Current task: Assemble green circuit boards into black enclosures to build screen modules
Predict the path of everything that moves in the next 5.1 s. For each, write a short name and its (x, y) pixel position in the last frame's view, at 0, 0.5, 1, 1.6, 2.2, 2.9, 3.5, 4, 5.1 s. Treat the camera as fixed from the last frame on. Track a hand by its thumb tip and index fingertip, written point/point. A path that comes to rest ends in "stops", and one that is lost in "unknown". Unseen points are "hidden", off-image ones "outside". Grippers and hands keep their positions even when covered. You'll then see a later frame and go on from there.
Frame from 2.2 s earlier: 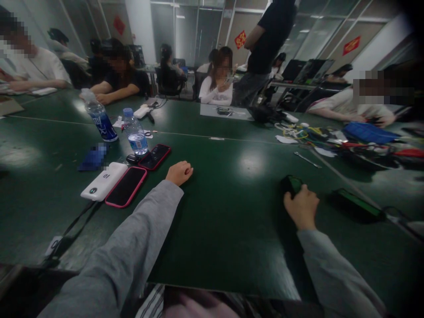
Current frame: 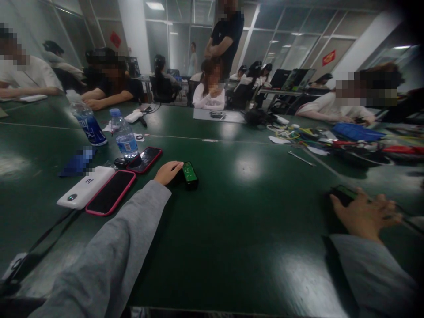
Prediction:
green circuit board with small screen: (189, 172) (189, 172) (189, 172) (189, 172) (189, 172) (189, 172) (189, 172) (189, 172) (181, 174)
black plastic enclosure: (190, 178) (190, 178) (190, 178) (190, 178) (190, 178) (190, 178) (190, 178) (190, 178) (180, 180)
green circuit board with small screen: (313, 185) (288, 178) (193, 168) stops
black plastic enclosure: (309, 190) (284, 183) (193, 173) stops
left hand: (182, 164)/(183, 165) (181, 164)/(182, 164) (178, 160)/(181, 164) (183, 152)/(181, 147) (185, 143)/(181, 140) (183, 146)/(180, 142) (179, 158)/(178, 152) (178, 160)/(178, 154) (184, 167)/(186, 164)

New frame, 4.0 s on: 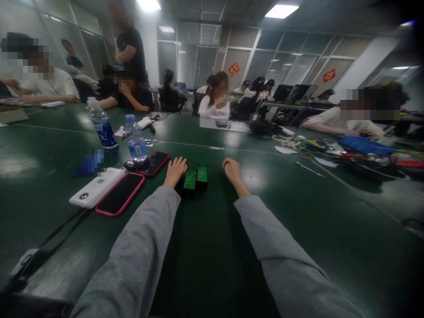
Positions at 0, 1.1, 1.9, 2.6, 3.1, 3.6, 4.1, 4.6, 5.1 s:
green circuit board with small screen: (190, 179) (190, 178) (192, 170) stops
black plastic enclosure: (189, 185) (189, 184) (193, 175) stops
green circuit board with small screen: (202, 174) (202, 174) (212, 166) (218, 162) (221, 161) (219, 164) (226, 162) (234, 160) (234, 160)
black plastic enclosure: (202, 179) (202, 179) (212, 171) (216, 165) (219, 164) (221, 160) (215, 161) (227, 150) (237, 159)
left hand: (186, 165)/(186, 159) (192, 172)/(194, 169) (191, 162)/(191, 161) stops
right hand: (228, 165)/(221, 166) (217, 160)/(215, 156) (212, 167)/(214, 157) (216, 167)/(221, 155) (220, 168)/(225, 160) (221, 167)/(229, 159) (215, 168)/(218, 158) (226, 162)/(230, 149) (233, 161)/(239, 151)

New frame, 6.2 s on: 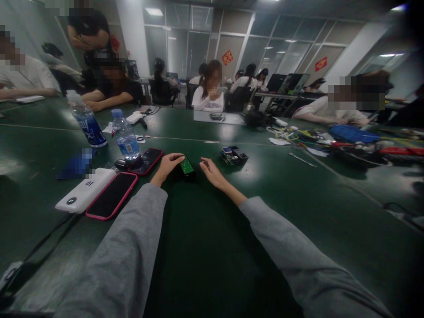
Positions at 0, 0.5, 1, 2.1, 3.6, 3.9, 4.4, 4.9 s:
green circuit board with small screen: (187, 166) (196, 165) (188, 161) (192, 160) (189, 163) stops
black plastic enclosure: (187, 171) (199, 162) (202, 157) (211, 159) stops
left hand: (185, 158)/(183, 155) (194, 156)/(193, 152) (178, 161)/(180, 158) (187, 160)/(183, 158) (182, 165)/(184, 154) stops
right hand: (201, 164)/(200, 158) (201, 161)/(200, 159) (204, 164)/(207, 150) (215, 161)/(220, 156) (213, 165)/(218, 156) stops

